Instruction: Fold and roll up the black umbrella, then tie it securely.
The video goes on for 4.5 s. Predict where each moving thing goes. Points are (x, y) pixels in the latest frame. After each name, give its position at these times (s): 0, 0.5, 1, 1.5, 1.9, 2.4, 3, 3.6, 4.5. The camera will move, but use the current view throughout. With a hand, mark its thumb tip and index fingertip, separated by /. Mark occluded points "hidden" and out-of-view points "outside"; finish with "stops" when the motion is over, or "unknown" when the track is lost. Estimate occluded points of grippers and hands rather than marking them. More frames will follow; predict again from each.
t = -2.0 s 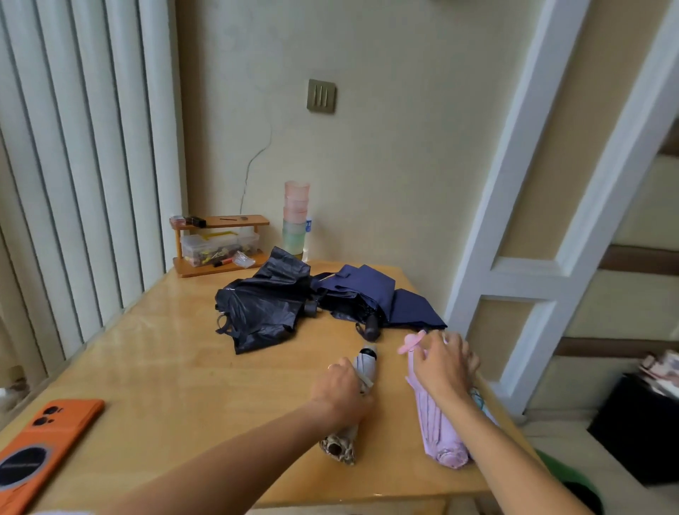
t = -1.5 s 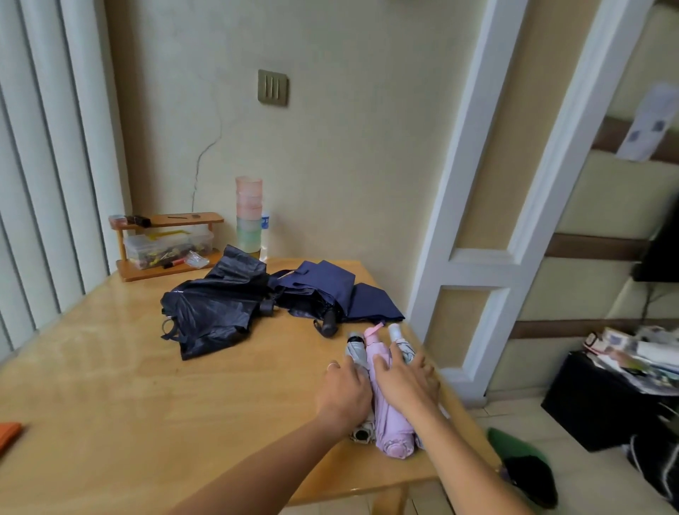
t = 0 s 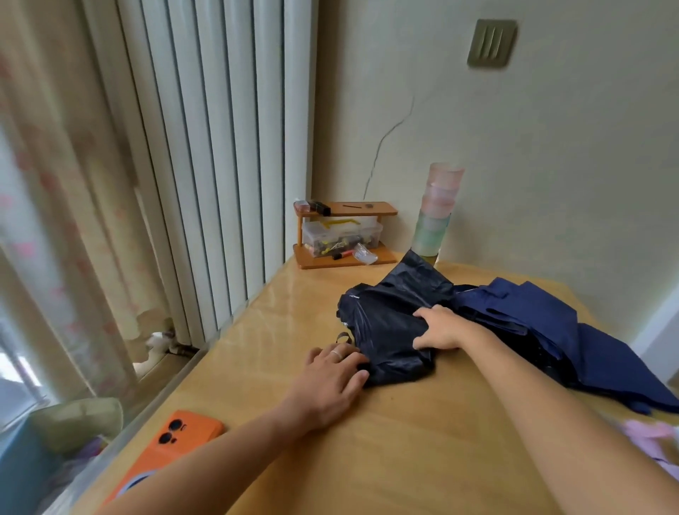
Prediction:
black folding umbrella: (395, 319) (383, 342) (367, 335) (385, 377) (393, 385) (389, 377) (381, 363) (382, 352) (383, 388)
left hand: (364, 369)/(367, 362) (354, 362)/(359, 356) (291, 278)/(351, 312) (366, 371)/(363, 324) (361, 396)/(372, 346) (367, 344)/(352, 336) (353, 378)/(365, 369) (377, 377)/(368, 361) (334, 398)/(338, 337)
right hand: (411, 343)/(415, 312) (410, 355)/(417, 341) (402, 382)/(397, 358) (405, 380)/(435, 370) (418, 393)/(417, 349) (419, 332)/(430, 348) (426, 328)/(436, 327) (407, 329)/(412, 331) (439, 417)/(429, 417)

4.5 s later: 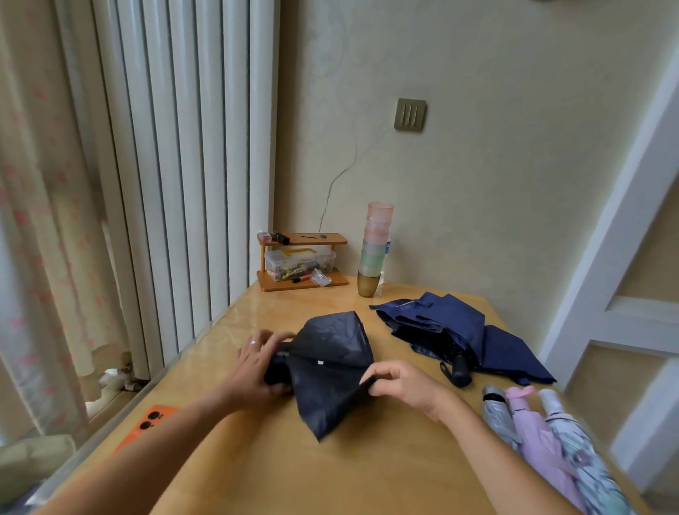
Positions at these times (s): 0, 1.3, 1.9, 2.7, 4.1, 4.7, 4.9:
black folding umbrella: (327, 370) (332, 368) (332, 368) (333, 363) (339, 352) (330, 372) (329, 381)
left hand: (289, 386)/(293, 338) (322, 397)/(326, 362) (292, 360)/(297, 337) (291, 360)/(287, 332) (323, 329)/(325, 324) (312, 388)/(325, 380) (323, 406)/(327, 386)
right hand: (368, 388)/(361, 389) (378, 374)/(376, 394) (374, 385)/(368, 395) (376, 401)/(366, 400) (372, 353)/(391, 335) (353, 434)/(353, 428) (353, 458)/(354, 448)

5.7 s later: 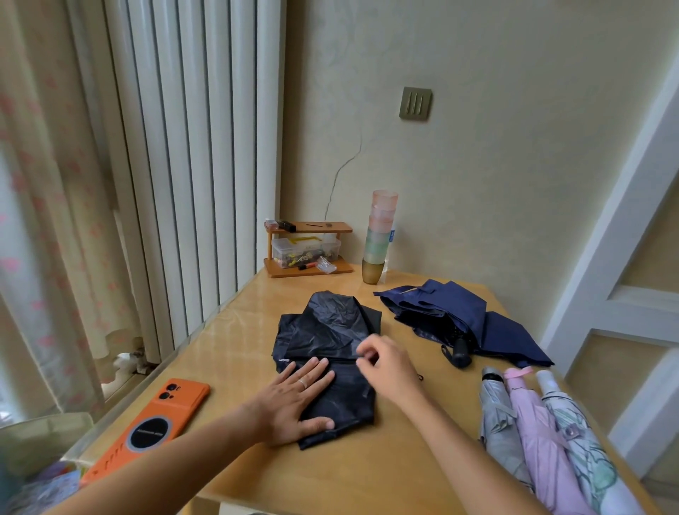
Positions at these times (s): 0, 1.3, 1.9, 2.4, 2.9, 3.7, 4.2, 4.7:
left hand: (333, 421)/(334, 368) (301, 359)/(289, 375) (298, 359)/(288, 372) (336, 389)/(338, 359) (349, 410)/(337, 362) (308, 365)/(324, 365) (298, 354)/(283, 346) (306, 348)/(311, 341)
right hand: (360, 359)/(358, 355) (362, 390)/(356, 394) (367, 411)/(365, 416) (349, 394)/(343, 381) (360, 372)/(354, 357) (354, 355)/(355, 356) (345, 416)/(342, 414) (348, 415)/(346, 423)

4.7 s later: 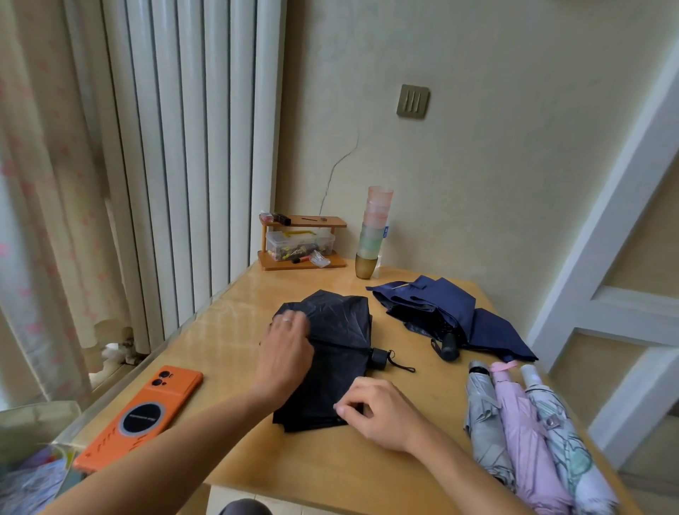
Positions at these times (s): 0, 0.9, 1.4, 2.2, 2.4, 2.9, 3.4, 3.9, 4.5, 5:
left hand: (299, 339)/(304, 331) (344, 413)/(334, 350) (344, 413)/(334, 350) (284, 314)/(291, 333) (299, 339)/(284, 340) (296, 350)/(272, 331) (332, 372)/(326, 350) (313, 354)/(309, 352) (329, 396)/(324, 354) (335, 404)/(324, 350)
right hand: (339, 403)/(337, 411) (354, 366)/(345, 366) (358, 319)/(375, 312) (348, 391)/(347, 388) (354, 390)/(350, 393) (354, 397)/(351, 395) (357, 359)/(360, 356) (360, 363)/(366, 363) (347, 422)/(347, 423) (348, 360)/(344, 370)

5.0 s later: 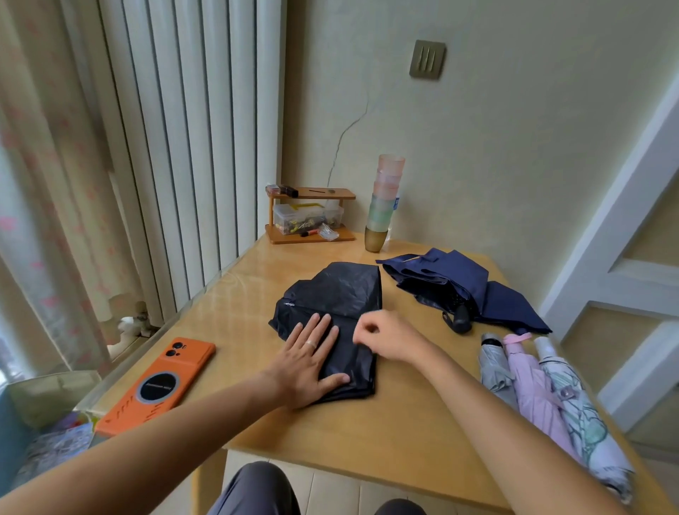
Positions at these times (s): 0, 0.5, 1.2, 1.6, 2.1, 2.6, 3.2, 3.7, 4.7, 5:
black folding umbrella: (334, 324) (329, 323) (331, 334) (332, 334) (331, 331) (328, 332) (330, 329) (332, 337) stops
left hand: (347, 375)/(335, 323) (349, 380)/(334, 325) (301, 306)/(277, 303) (300, 322)/(277, 298) (352, 356)/(358, 324) (354, 373)/(354, 328) (355, 371)/(356, 326) (301, 298)/(305, 328) (302, 367)/(307, 344) (303, 368)/(311, 346)
right hand: (359, 332)/(356, 343) (352, 289)/(355, 284) (354, 369)/(345, 363) (353, 383)/(344, 382) (362, 379)/(349, 387) (377, 309)/(380, 306) (364, 283)/(370, 274) (358, 349)/(365, 348) (375, 332)/(375, 351) (359, 336)/(359, 369)

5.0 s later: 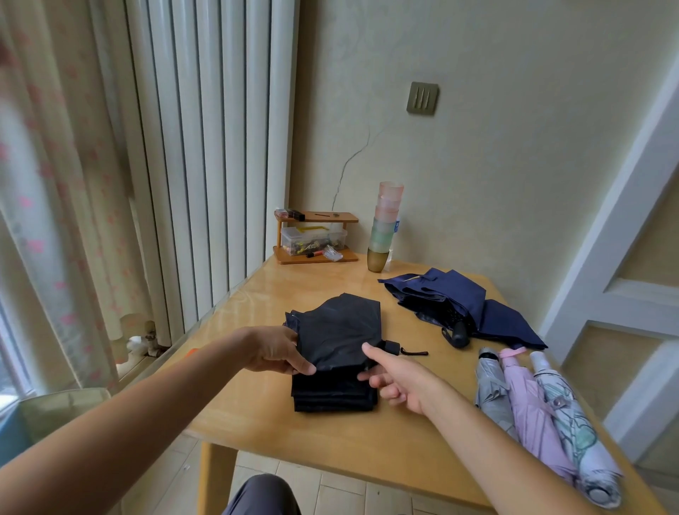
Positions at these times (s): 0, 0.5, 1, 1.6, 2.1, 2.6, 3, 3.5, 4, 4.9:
left hand: (311, 376)/(317, 357) (303, 382)/(302, 367) (347, 353)/(359, 328) (361, 384)/(363, 346) (362, 386)/(361, 343) (315, 358)/(316, 355) (315, 337)/(302, 355) (349, 352)/(362, 326) (356, 380)/(355, 337) (341, 353)/(331, 332)
right hand: (362, 346)/(362, 378) (358, 381)/(361, 392) (358, 393)/(361, 398) (381, 324)/(384, 315) (354, 307)/(359, 304) (364, 357)/(364, 360) (368, 384)/(359, 384) (375, 383)/(356, 395) (391, 329)/(381, 323) (371, 307)/(376, 312)

